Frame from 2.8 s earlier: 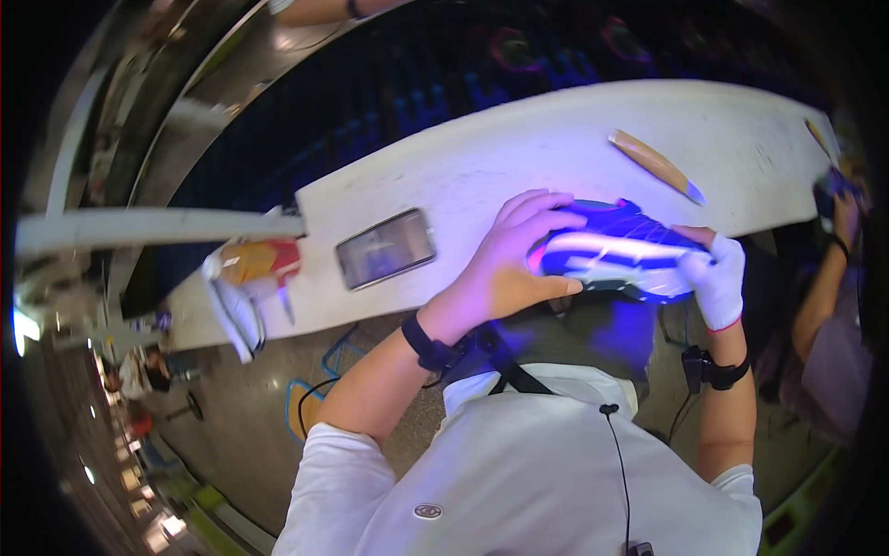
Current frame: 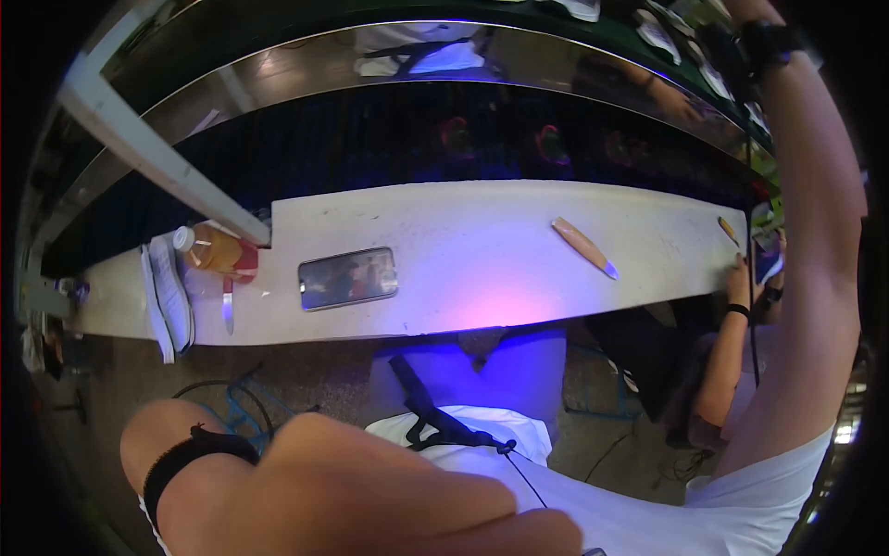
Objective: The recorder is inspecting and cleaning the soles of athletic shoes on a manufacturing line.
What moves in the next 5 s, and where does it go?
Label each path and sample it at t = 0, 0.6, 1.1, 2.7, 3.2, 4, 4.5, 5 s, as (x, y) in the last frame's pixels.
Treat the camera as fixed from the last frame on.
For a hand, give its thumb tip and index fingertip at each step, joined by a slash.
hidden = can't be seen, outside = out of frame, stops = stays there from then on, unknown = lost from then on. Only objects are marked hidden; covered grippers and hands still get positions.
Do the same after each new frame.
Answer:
navy shoe upper with pink laces: (456, 139) (446, 140) (458, 182) (546, 301) (532, 320) (451, 317) (446, 321) (424, 324)
white and navy shoe sole: hidden hidden hidden (535, 342) (518, 379) (436, 366) (430, 381) (426, 371)
left hand: (545, 501)/(523, 503) (464, 138)/(442, 136) (454, 159)/(458, 165) (510, 362)/(498, 340) (516, 398)/(478, 373) (445, 388)/(432, 326) (432, 390)/(422, 345) (417, 380)/(379, 315)

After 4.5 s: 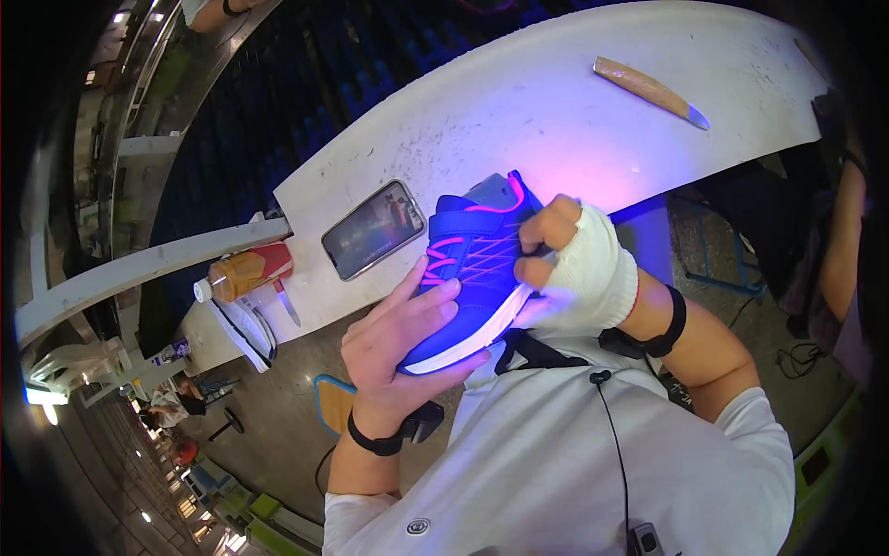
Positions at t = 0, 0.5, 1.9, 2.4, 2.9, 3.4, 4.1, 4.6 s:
navy shoe upper with pink laces: (469, 267) (463, 266) (589, 229) (619, 222) (589, 178) (507, 183) (460, 195) (596, 155)
white and navy shoe sole: (479, 338) (486, 310) (628, 301) (648, 297) (622, 223) (588, 165) (511, 138) (612, 115)
left hand: (483, 348)/(450, 305) (479, 323)/(418, 260) (632, 298)/(595, 290) (631, 294)/(600, 266) (582, 237)/(589, 195) (543, 241)/(501, 118) (505, 219)/(455, 170) (606, 206)/(536, 103)
right hand: (522, 307)/(530, 273) (503, 286)/(505, 274) (617, 364)/(631, 248) (648, 303)/(682, 265) (631, 239)/(646, 189) (636, 125)/(596, 108) (494, 46)/(468, 83) (601, 91)/(568, 80)

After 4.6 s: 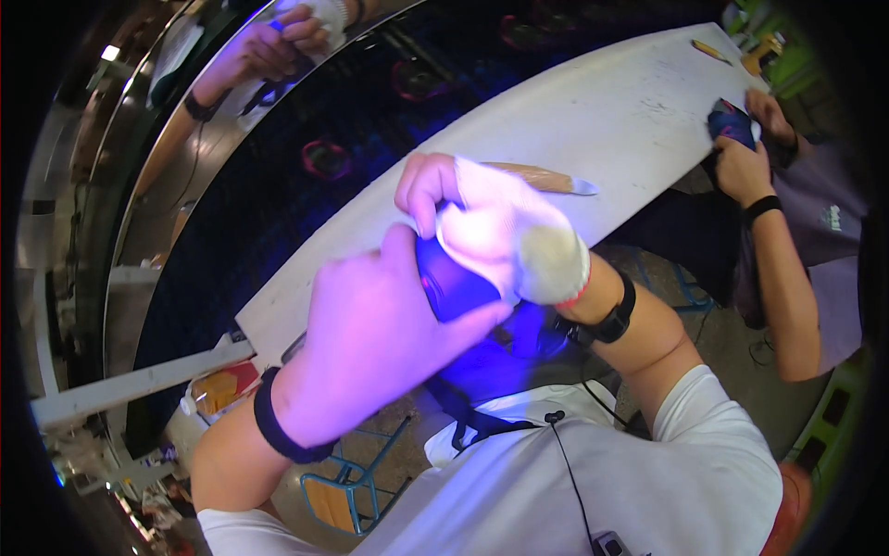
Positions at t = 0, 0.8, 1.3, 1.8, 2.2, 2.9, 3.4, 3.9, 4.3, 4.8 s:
navy shoe upper with pink laces: (456, 282) (403, 363) hidden hidden hidden hidden hidden hidden hidden hidden
white and navy shoe sole: (465, 243) (448, 385) hidden hidden hidden hidden hidden hidden hidden hidden
navy shoe upper with pink laces: (326, 160) (326, 160) (326, 160) (310, 168) (329, 197) (419, 241) (444, 314) (438, 350) (447, 359) (417, 363)
white and navy shoe sole: hidden hidden hidden (141, 98) (241, 126) (550, 270) (556, 308) (473, 388) (484, 411) (449, 405)
left hand: (484, 312)/(411, 243) (414, 417)/(356, 370) (439, 382)/(442, 364) (327, 149)/(294, 174) (315, 180)/(331, 178) (462, 224)/(431, 215) (478, 340)/(437, 318) (478, 419)/(432, 396) (487, 431)/(438, 417) (399, 436)/(388, 397)
right hand: (436, 242)/(417, 233) (473, 338)/(425, 306) (460, 172)/(422, 74) (173, 108)/(175, 86) (152, 106)/(190, 63) (599, 215)/(593, 206) (593, 352)/(595, 279) (482, 407)/(504, 364) (484, 428)/(514, 385) (461, 410)/(476, 374)

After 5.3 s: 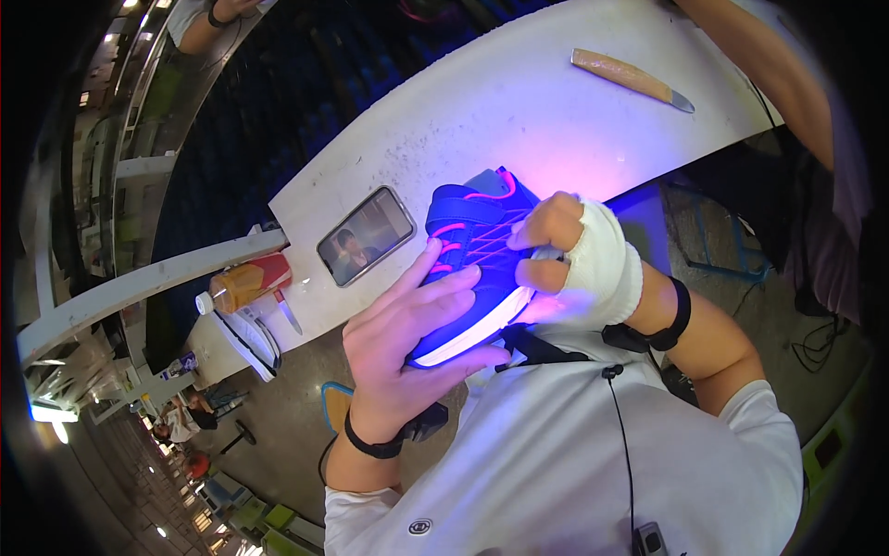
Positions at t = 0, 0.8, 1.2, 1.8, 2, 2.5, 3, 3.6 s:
navy shoe upper with pink laces: (469, 261) (438, 280) (506, 256) (520, 239) (559, 220) (636, 151) (561, 136) (335, 329)
white and navy shoe sole: (479, 334) (495, 310) (617, 271) (612, 293) (619, 294) (629, 214) (588, 182) (576, 139)
left hand: (508, 353)/(472, 292) (479, 339)/(426, 249) (590, 281)/(572, 222) (624, 292)/(578, 280) (626, 295)/(580, 269) (583, 229)/(583, 191) (549, 226)/(522, 137) (551, 238)/(481, 147)
right hand: (522, 309)/(526, 271) (515, 270)/(517, 256) (603, 356)/(621, 229) (602, 362)/(613, 248) (612, 340)/(640, 263) (651, 215)/(648, 176) (645, 153)/(639, 139) (601, 74)/(548, 78)

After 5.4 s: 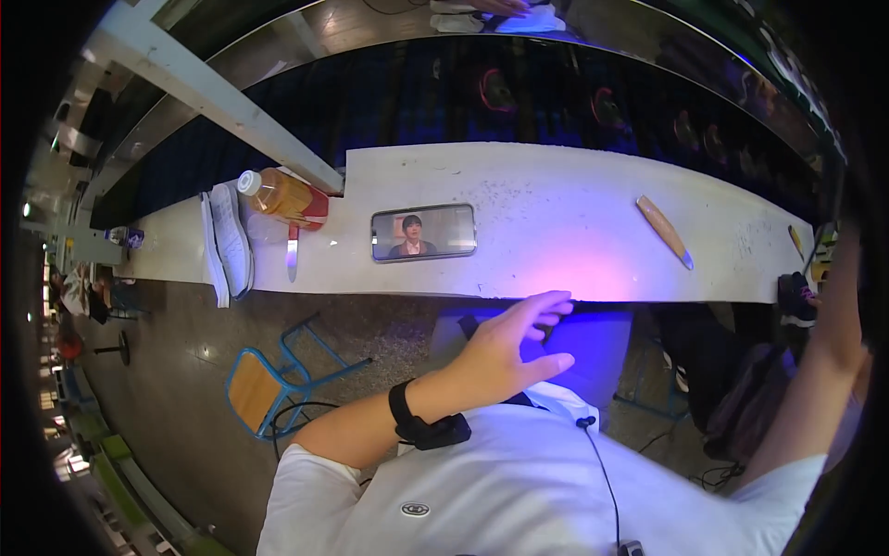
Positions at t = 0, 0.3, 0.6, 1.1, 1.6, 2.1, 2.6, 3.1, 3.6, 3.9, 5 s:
navy shoe upper with pink laces: (496, 92) (496, 92) (485, 87) (504, 122) (571, 244) (624, 262) (623, 284) (607, 308) (606, 294) (578, 287) (503, 294)
white and navy shoe sole: hidden outside outside (571, 40) (719, 239) (683, 300) (629, 326) (605, 364) (599, 348) (558, 331) (514, 333)
left hand: (563, 369)/(561, 292) (531, 305)/(518, 238) (508, 99)/(475, 77) (514, 110)/(513, 113) (562, 246)/(559, 219) (628, 290)/(629, 239) (589, 344)/(581, 316) (579, 388)/(549, 353) (573, 355)/(571, 307) (541, 330)/(536, 295) (487, 353)/(467, 274)

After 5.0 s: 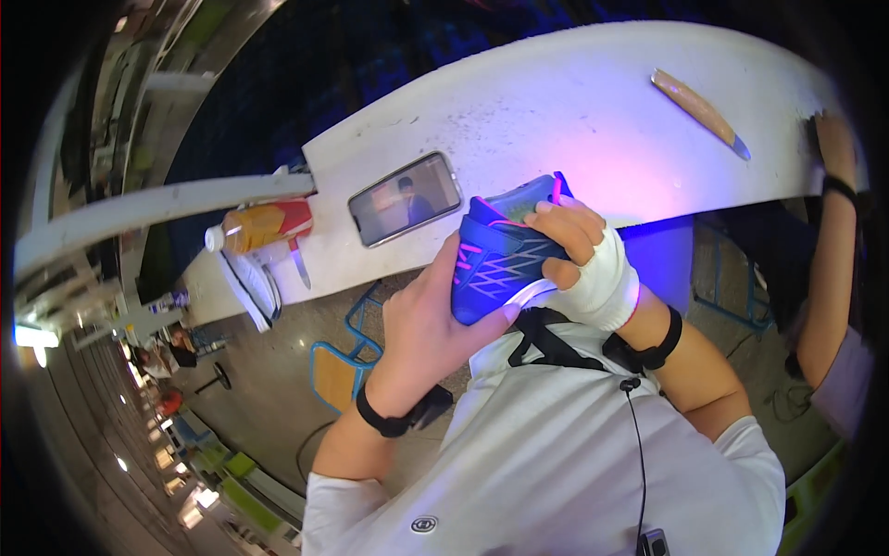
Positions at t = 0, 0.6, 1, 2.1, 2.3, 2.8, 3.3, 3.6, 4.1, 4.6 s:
navy shoe upper with pink laces: (503, 250) (648, 229) (655, 234) (644, 184) (558, 190) (563, 179) (588, 124) (701, 238) (541, 219) hidden
white and navy shoe sole: (528, 295) (659, 297) (666, 316) (646, 224) (641, 192) (657, 142) (639, 123) (723, 206) (569, 262) hidden
left hand: (505, 321)/(461, 234) (617, 296)/(618, 250) (660, 319)/(640, 293) (613, 247)/(618, 173) (592, 257)/(578, 132) (588, 234)/(542, 142) (606, 167)/(550, 102) (661, 293)/(662, 184) (533, 293)/(497, 201) (443, 268)/(395, 201)
right hand: (544, 275)/(554, 262) (648, 374)/(693, 257) (641, 355)/(687, 272) (693, 212)/(697, 187) (690, 146)/(660, 144) (701, 64)/(658, 65) (599, 49)/(580, 57) (737, 248)/(684, 129) (597, 250)/(587, 170) unknown

